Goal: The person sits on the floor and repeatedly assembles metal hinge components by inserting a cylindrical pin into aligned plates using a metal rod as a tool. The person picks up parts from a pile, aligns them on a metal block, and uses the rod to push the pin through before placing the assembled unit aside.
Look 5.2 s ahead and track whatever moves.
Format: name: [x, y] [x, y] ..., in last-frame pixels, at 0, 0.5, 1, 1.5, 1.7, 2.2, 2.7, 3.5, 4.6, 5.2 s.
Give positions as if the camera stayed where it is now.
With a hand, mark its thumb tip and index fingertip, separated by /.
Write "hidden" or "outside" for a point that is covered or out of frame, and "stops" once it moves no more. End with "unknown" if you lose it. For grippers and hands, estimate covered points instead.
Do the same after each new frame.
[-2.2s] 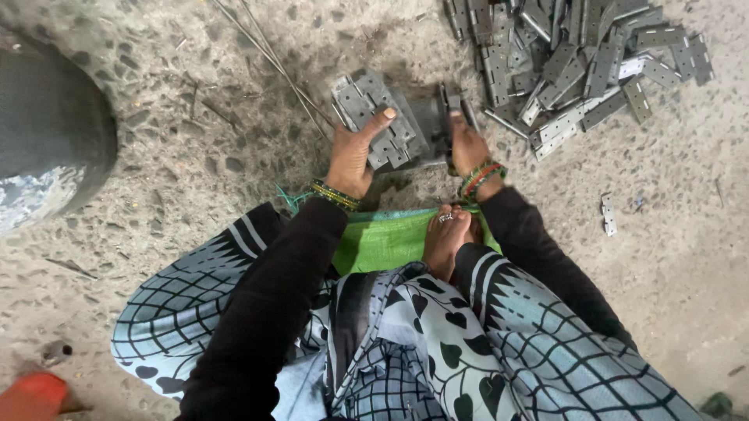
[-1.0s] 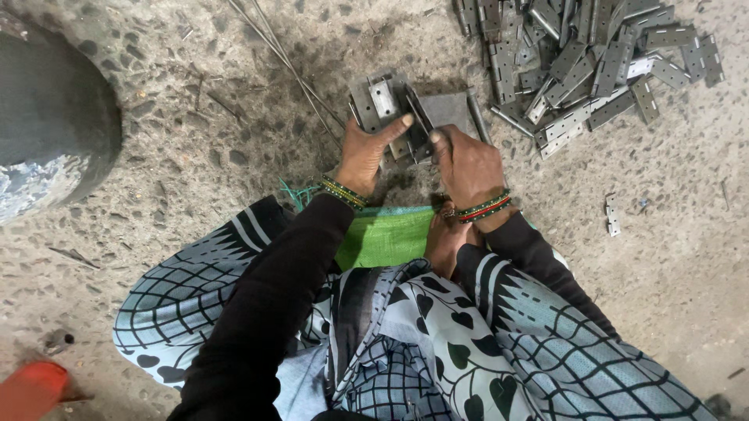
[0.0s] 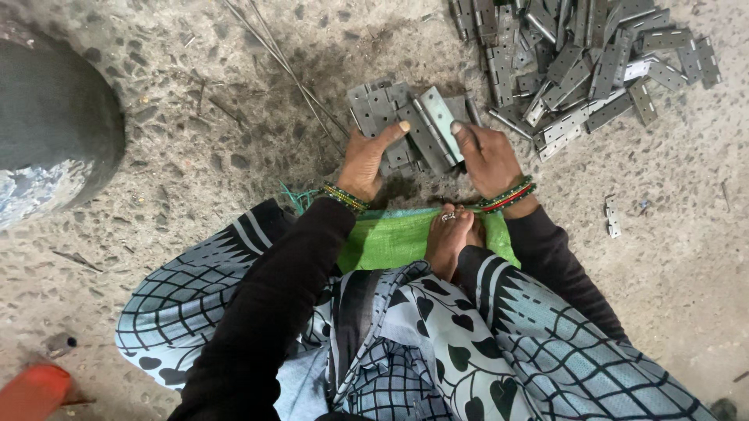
metal rod: [474, 113] [474, 113] [478, 133] [491, 72] [690, 184] [662, 157] [556, 80] [623, 120] [468, 110] [501, 130]
stack of metal hinges: [380, 117] [388, 117] [422, 132] [418, 122] [419, 127] [424, 133] [423, 131] [420, 121] [411, 114] hidden
left hand: [404, 131]/[356, 128] [405, 125]/[387, 114] [434, 153]/[430, 119] [430, 145]/[426, 105] [432, 146]/[430, 111] [429, 154]/[428, 117] [428, 152]/[427, 114] [434, 146]/[426, 109] [428, 139]/[417, 113] [468, 233]/[465, 209]
right hand: [458, 128]/[456, 135] [409, 173]/[408, 146] [488, 163]/[498, 154] [512, 142]/[493, 144] [662, 192]/[608, 160] [605, 187]/[561, 167] [543, 171]/[519, 171] [599, 196]/[563, 190] [486, 151]/[479, 172] [500, 167]/[505, 159]

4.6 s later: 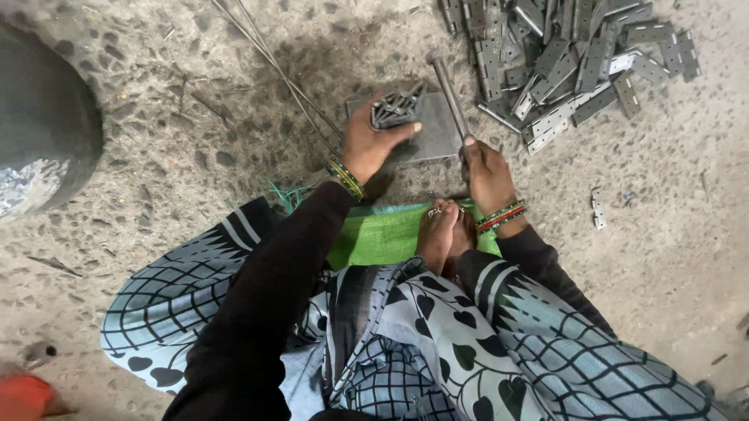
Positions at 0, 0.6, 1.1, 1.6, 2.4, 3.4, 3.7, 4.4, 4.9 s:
metal rod: [452, 103] [485, 122] stops
stack of metal hinges: hidden hidden hidden [466, 96] [393, 135] [382, 135] [387, 134] [369, 115] [368, 125]
metal hinge: hidden hidden hidden hidden hidden hidden hidden [535, 92] [506, 107]
left hand: [414, 133]/[403, 107] [457, 226]/[454, 202] [384, 223]/[386, 206] [368, 129]/[370, 100] [393, 105]/[399, 106] [406, 124]/[366, 125] [405, 121]/[385, 103] [377, 91]/[378, 94] [380, 103]/[381, 103]
right hand: [472, 143]/[466, 165] [486, 159]/[492, 151] [485, 91]/[507, 63] [479, 98]/[466, 99] [479, 90]/[484, 88] [427, 147]/[439, 132] [433, 136]/[427, 139] [512, 105]/[549, 90] [510, 116]/[505, 113]

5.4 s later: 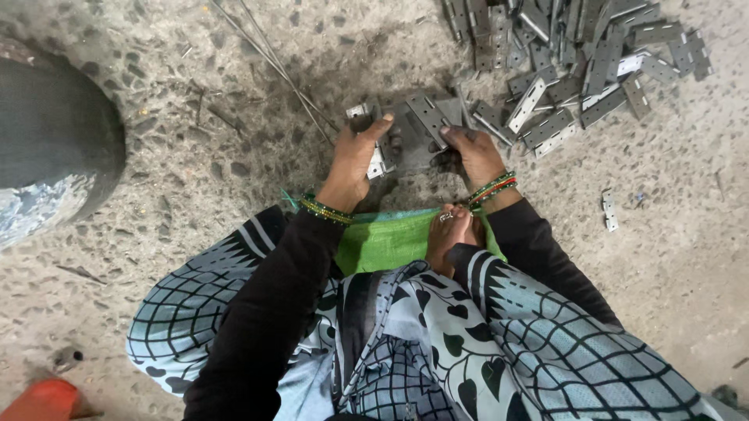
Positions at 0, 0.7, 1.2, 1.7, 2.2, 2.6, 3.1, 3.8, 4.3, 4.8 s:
stack of metal hinges: [370, 140] [378, 133] [378, 130] [369, 123] [375, 127] [377, 121] [377, 129] [377, 131] [380, 128] [384, 130]
metal hinge: [431, 122] [417, 140] [422, 126] hidden hidden hidden hidden hidden hidden hidden
metal hinge: hidden hidden hidden hidden [503, 112] [425, 137] [439, 128] [405, 146] [403, 141] [406, 139]
left hand: [392, 120]/[379, 115] [415, 131]/[403, 117] [395, 122]/[371, 115] [387, 123]/[382, 115] [392, 124]/[391, 120] [399, 119]/[399, 125] [400, 126]/[388, 120] [408, 138]/[394, 135] [418, 139]/[405, 135] [421, 142]/[412, 134]
right hand: [447, 136]/[439, 142] [435, 150]/[430, 151] [449, 126]/[451, 145] [505, 114]/[540, 97] [521, 102]/[516, 107] [447, 119]/[435, 126] [446, 124]/[442, 137] [428, 154]/[424, 154] [424, 157]/[430, 151] [430, 156]/[432, 148]

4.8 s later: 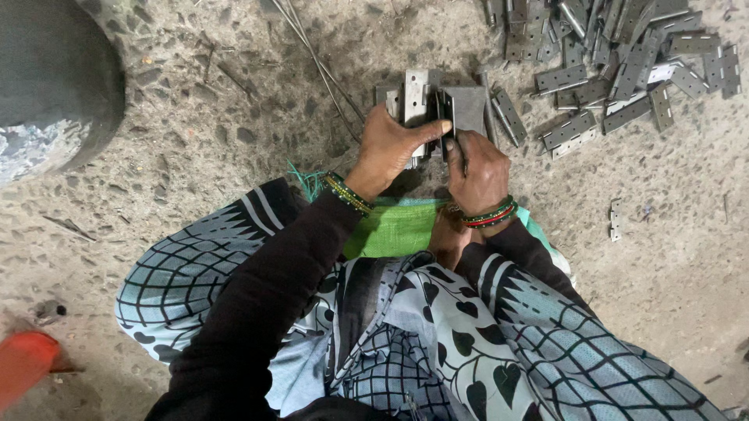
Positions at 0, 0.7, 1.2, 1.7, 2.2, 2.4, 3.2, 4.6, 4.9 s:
metal rod: [489, 113] [496, 116] [500, 117] [481, 115] [708, 123] [471, 120] [469, 133] [519, 109] [519, 109]
stack of metal hinges: [412, 111] [372, 99] [382, 104] [379, 102] [373, 100] [372, 102] [375, 103] [399, 111] [402, 119]
metal hinge: [446, 122] [451, 119] [458, 120] [458, 120] [458, 120] [458, 120] [458, 120] [431, 118] hidden
left hand: [449, 128]/[440, 119] [394, 95]/[378, 92] [402, 99]/[374, 98] [397, 96]/[390, 91] [390, 99]/[384, 98] [392, 92]/[380, 87] [394, 100]/[382, 96] [413, 104]/[408, 100] [420, 109]/[412, 93]
right hand: [455, 145]/[459, 136] [472, 121]/[472, 102] [515, 145]/[519, 143] [520, 155]/[521, 149] [618, 149]/[617, 125] [490, 152]/[503, 144] [476, 171]/[484, 170] [433, 128]/[451, 108] [477, 111]/[487, 101]

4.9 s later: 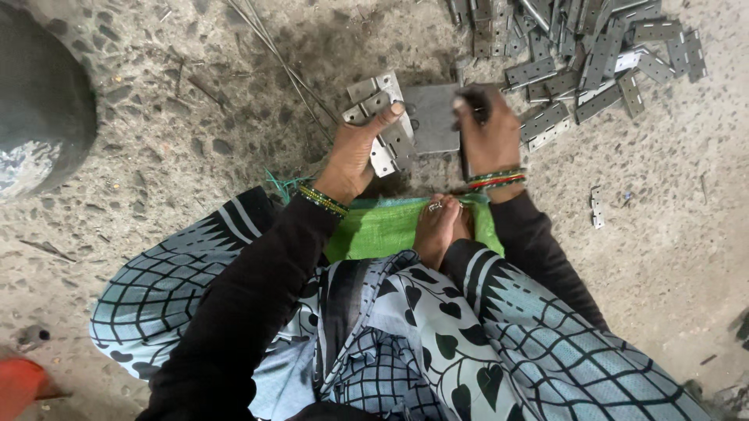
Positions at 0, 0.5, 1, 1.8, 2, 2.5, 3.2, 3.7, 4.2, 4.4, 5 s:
stack of metal hinges: [380, 120] [375, 120] [374, 120] [372, 118] [371, 121] [371, 120] [381, 126] [378, 120] [384, 126] [393, 127] [395, 124]
metal hinge: [495, 108] [502, 103] [444, 115] hidden hidden hidden hidden hidden hidden hidden hidden
metal hinge: hidden hidden hidden [553, 117] [547, 120] [578, 70] [446, 130] [415, 126] [431, 124] [414, 115] hidden
left hand: [397, 110]/[389, 94] [389, 110]/[389, 108] [387, 106]/[381, 102] [389, 115]/[381, 105] [387, 117]/[380, 109] [390, 115]/[370, 115] [402, 117]/[389, 117] [403, 120]/[386, 112] [404, 127]/[392, 111] [392, 116]/[389, 111] [390, 116]/[400, 112]
right hand: [455, 108]/[465, 98] [519, 99]/[506, 99] [452, 110]/[447, 125] [518, 120]/[566, 110] [521, 135]/[557, 129] [560, 113]/[558, 79] [451, 128]/[449, 130] [429, 138]/[430, 128] [454, 129]/[446, 127] [424, 152]/[436, 113] [533, 137]/[578, 114]

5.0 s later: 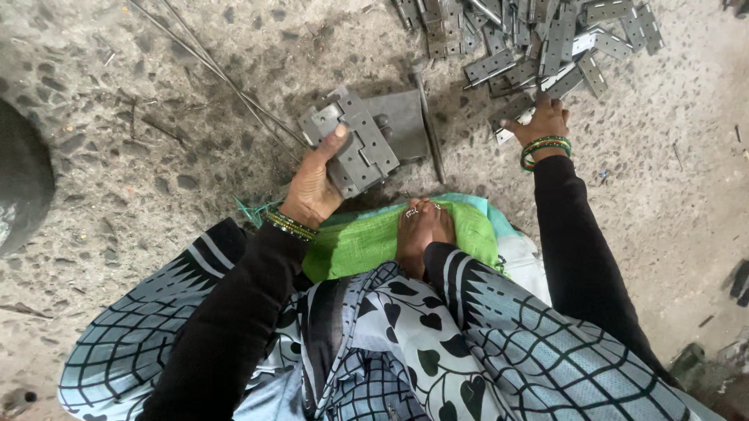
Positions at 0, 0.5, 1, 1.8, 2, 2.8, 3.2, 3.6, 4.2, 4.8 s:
metal rod: [429, 129] [429, 129] [429, 129] [429, 129] [411, 126] [370, 128] [516, 167] [343, 121] [400, 119] [495, 133]
stack of metal hinges: [349, 140] [347, 148] [359, 161] [383, 130] [373, 125] [379, 129] [381, 132] [378, 139] [361, 120] hidden
metal hinge: [513, 119] [469, 122] [354, 109] hidden hidden hidden hidden hidden hidden hidden
left hand: [340, 136]/[354, 127] [354, 140]/[349, 127] [364, 159]/[367, 139] [399, 153]/[395, 113] [392, 146]/[385, 110] [391, 157]/[389, 114] [396, 153]/[390, 114] [392, 154]/[386, 116] [382, 141]/[371, 107] [292, 61]/[275, 38]
right hand: [503, 125]/[544, 96] [474, 118]/[485, 107] [359, 133]/[341, 106] [432, 131]/[433, 108] [435, 149]/[448, 137] [440, 144]/[429, 149] [507, 168]/[477, 169] [440, 166]/[433, 174] [435, 154]/[433, 170] [480, 158]/[490, 161]

